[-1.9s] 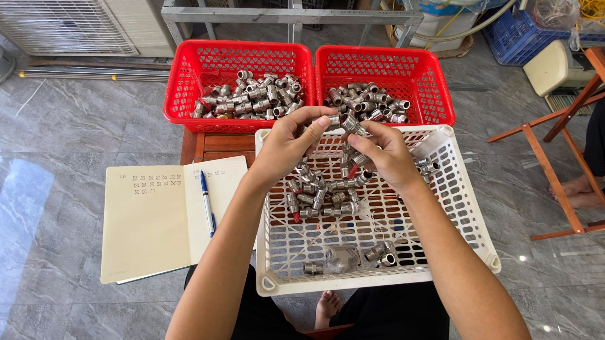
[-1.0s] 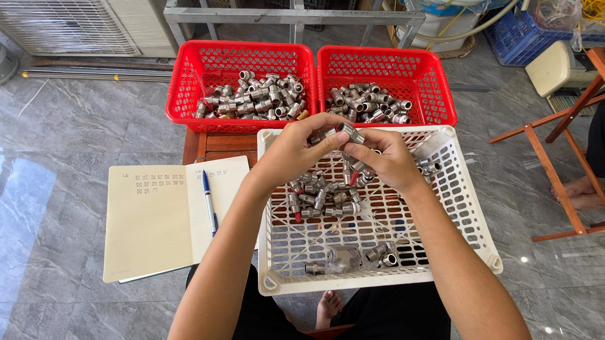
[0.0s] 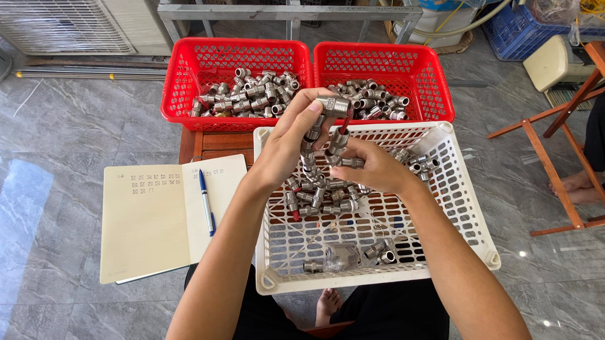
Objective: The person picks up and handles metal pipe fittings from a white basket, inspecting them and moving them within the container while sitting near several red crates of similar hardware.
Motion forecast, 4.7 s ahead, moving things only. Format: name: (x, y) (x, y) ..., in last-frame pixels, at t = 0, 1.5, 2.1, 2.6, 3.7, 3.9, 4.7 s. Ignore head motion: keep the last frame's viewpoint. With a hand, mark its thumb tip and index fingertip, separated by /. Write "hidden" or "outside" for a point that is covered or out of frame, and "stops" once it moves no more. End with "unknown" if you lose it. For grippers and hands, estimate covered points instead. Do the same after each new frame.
string of metal pipe fittings on a red cord: (323, 159) (332, 176) (335, 176) (334, 177) (333, 178) (332, 176) (329, 169)
left hand: (315, 105)/(335, 97) (302, 131)/(314, 129) (331, 136)/(340, 143) (334, 140)/(342, 147) (335, 134)/(340, 149) (332, 127)/(336, 142) (326, 117)/(336, 124)
right hand: (333, 173)/(322, 141) (351, 133)/(361, 158) (365, 135)/(344, 148) (362, 127)/(349, 126) (347, 140)/(354, 131) (343, 150)/(347, 124) (342, 161)/(338, 134)

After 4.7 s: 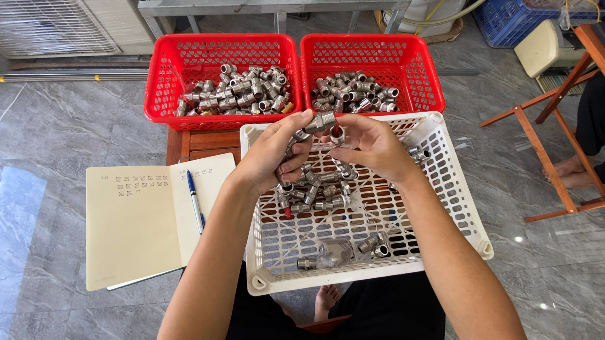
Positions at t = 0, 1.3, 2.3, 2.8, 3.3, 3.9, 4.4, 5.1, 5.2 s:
string of metal pipe fittings on a red cord: (317, 165) (307, 159) (306, 158) (301, 159) (303, 160) (303, 164) (301, 162) (300, 147) (299, 145)
left hand: (311, 112)/(322, 118) (280, 96)/(305, 119) (279, 108)/(301, 127) (259, 106)/(282, 123) (264, 108)/(287, 121) (278, 111)/(295, 126) (265, 101)/(286, 115) (266, 73)/(295, 89) (263, 72)/(287, 93)
right hand: (330, 157)/(325, 129) (326, 164)/(325, 147) (315, 143)/(311, 156) (322, 172)/(317, 161) (338, 134)/(328, 128) (319, 149)/(319, 135) (318, 157)/(317, 118) (320, 174)/(313, 153) (317, 172)/(313, 156)

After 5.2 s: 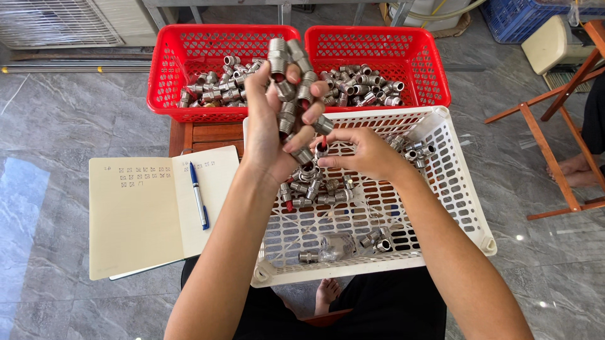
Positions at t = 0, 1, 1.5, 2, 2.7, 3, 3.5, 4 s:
string of metal pipe fittings on a red cord: (302, 137) (318, 154) (314, 150) (310, 148) (314, 150) (313, 148) (304, 147) (300, 144)
left hand: (267, 61)/(291, 82) (326, 104)/(324, 118) (322, 111)/(306, 113) (311, 104)/(303, 106) (326, 119)/(307, 115) (321, 117)/(300, 113) (307, 117)/(289, 111) (284, 100)/(267, 101)
right hand: (320, 164)/(316, 149) (330, 130)/(324, 121) (331, 141)/(337, 108) (319, 147)/(316, 124) (328, 129)/(338, 111) (326, 128)/(333, 113) (311, 164)/(305, 136) (336, 131)/(331, 115)

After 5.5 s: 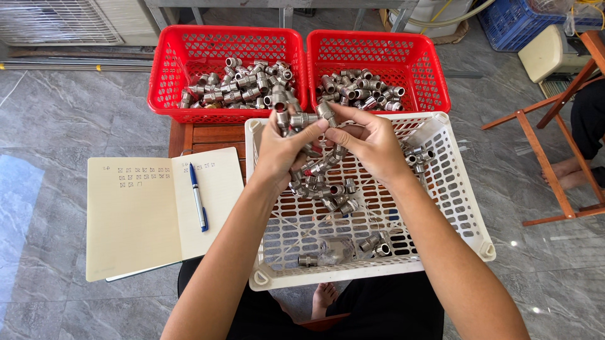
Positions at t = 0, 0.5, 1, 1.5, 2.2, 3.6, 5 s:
left hand: (324, 121)/(300, 119) (318, 117)/(293, 114) (315, 117)/(292, 110) (309, 116)/(286, 111) (303, 113)/(282, 107) (295, 106)/(275, 104) (294, 107)/(276, 103)
right hand: (326, 134)/(328, 105) (318, 148)/(326, 102) (325, 160)/(324, 133) (317, 155)/(311, 134) (321, 173)/(312, 136) (340, 154)/(326, 123) (333, 157)/(320, 127)

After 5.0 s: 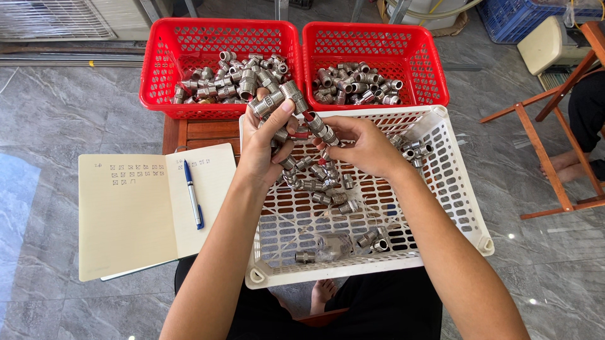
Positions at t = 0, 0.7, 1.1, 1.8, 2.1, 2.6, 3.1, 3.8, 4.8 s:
string of metal pipe fittings on a red cord: (300, 140) (301, 140) (301, 140) (306, 143) (307, 143) (317, 142) (308, 135) (322, 134) (347, 157)
left hand: (288, 101)/(270, 97) (294, 106)/(272, 100) (296, 107)/(274, 100) (320, 119)/(294, 107) (324, 123)/(297, 109) (338, 135)/(314, 115) (329, 115)/(298, 95) (296, 97)/(272, 104) (326, 161)/(312, 144)
right hand: (330, 152)/(316, 122) (331, 151)/(317, 123) (325, 153)/(312, 126) (313, 161)/(305, 138) (317, 153)/(307, 136) (308, 173)/(305, 136) (325, 173)/(332, 174) (397, 103)/(387, 126) (425, 94)/(410, 125)

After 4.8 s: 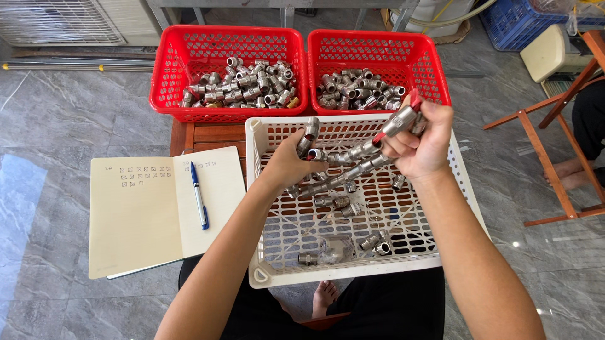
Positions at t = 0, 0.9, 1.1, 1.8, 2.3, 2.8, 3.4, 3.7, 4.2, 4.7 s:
string of metal pipe fittings on a red cord: (350, 161) (349, 162) (350, 163) (348, 157) (342, 149) (340, 148) (342, 155) stops
left hand: (329, 164)/(316, 147) (312, 164)/(305, 147) (312, 164)/(307, 149) (315, 118)/(299, 141) (287, 87)/(287, 115) (282, 92)/(287, 113) (298, 114)/(312, 134) (299, 130)/(313, 136) (292, 129)/(309, 132) (292, 128)/(308, 130)
right hand: (426, 99)/(412, 129) (427, 108)/(417, 127) (431, 105)/(420, 125) (444, 95)/(430, 117) (420, 92)/(408, 113) (411, 96)/(398, 114) (402, 107)/(393, 127) stops

